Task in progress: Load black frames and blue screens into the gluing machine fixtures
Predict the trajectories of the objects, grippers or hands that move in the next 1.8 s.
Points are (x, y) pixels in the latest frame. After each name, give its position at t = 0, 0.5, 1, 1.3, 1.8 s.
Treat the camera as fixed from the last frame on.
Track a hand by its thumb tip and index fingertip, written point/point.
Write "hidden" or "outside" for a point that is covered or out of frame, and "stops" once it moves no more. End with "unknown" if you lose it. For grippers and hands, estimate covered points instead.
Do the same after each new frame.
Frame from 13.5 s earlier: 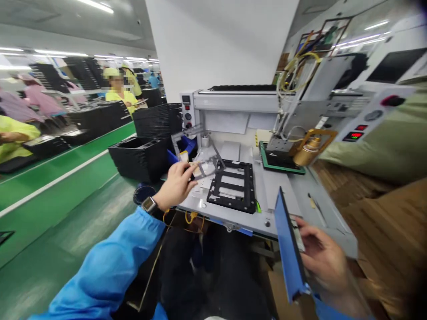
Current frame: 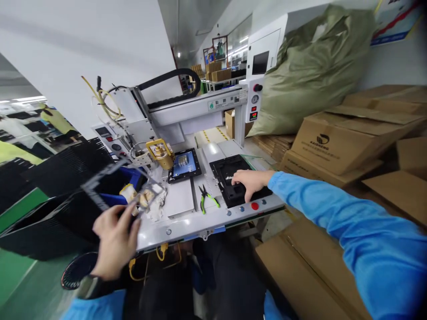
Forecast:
black plastic frame: hidden (282, 160) (345, 181) (322, 173) (206, 242)
green-rimmed hinged fixture lid: (260, 165) (260, 165) (281, 160) (239, 179) (239, 179)
right hand: (246, 201)/(234, 185) (280, 188)/(279, 171) (299, 184)/(322, 179) (288, 185)/(307, 176) (210, 294)/(205, 260)

